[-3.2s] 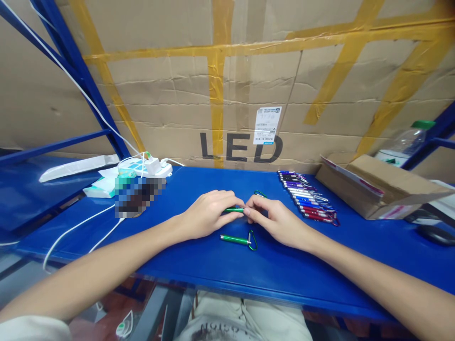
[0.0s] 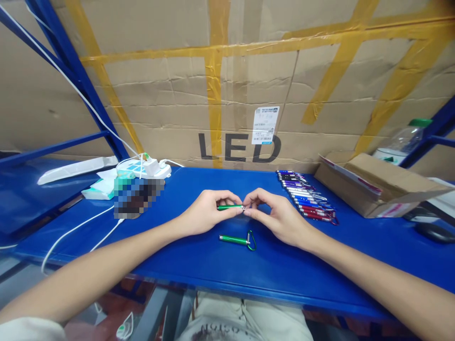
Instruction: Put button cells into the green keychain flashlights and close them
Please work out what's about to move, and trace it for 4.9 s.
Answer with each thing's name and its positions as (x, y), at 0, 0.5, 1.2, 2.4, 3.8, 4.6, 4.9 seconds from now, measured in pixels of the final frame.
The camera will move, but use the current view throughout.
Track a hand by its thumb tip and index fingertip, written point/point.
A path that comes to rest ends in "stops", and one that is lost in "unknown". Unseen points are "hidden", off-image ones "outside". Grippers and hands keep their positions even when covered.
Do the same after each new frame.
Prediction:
left hand: (243, 210)/(243, 206) (242, 212)/(245, 210) (240, 210)/(242, 210) (243, 216)/(245, 215) stops
right hand: (245, 209)/(245, 208) (244, 209)/(248, 215) stops

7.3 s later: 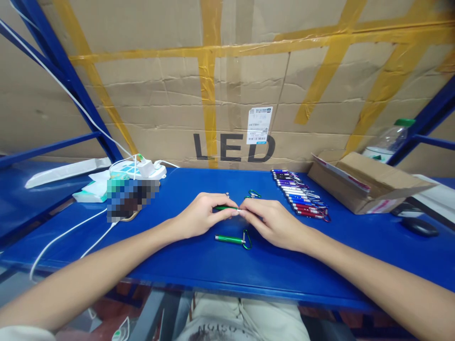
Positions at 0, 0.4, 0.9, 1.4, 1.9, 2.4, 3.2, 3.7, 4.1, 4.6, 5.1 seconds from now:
green keychain flashlight: (225, 208) (225, 208) (226, 209) (225, 210) (226, 215) (226, 207) (228, 199) (228, 201) stops
left hand: (238, 211)/(240, 213) (238, 211)/(240, 213) (238, 212)/(240, 214) (238, 214)/(241, 214) (238, 220)/(238, 221) (237, 210)/(241, 209) (235, 202)/(235, 202) (235, 204)/(236, 203) stops
right hand: (240, 211)/(244, 222) (240, 212)/(244, 221) (240, 212)/(245, 222) (240, 214)/(246, 224) (238, 220)/(245, 229) (242, 209)/(245, 219) (244, 203)/(246, 212) stops

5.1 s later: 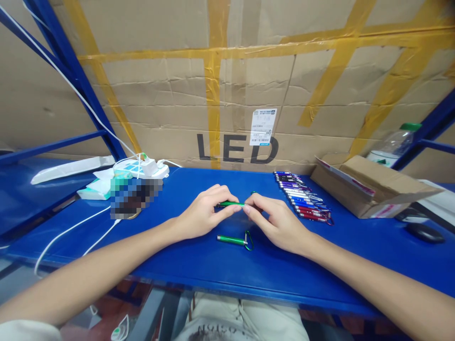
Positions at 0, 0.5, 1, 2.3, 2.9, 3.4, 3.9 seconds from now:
green keychain flashlight: (230, 204) (230, 204) (230, 209) (230, 212) stops
left hand: (240, 207)/(239, 207) (239, 208)/(239, 208) (242, 213)/(238, 215) (243, 216)/(239, 217) stops

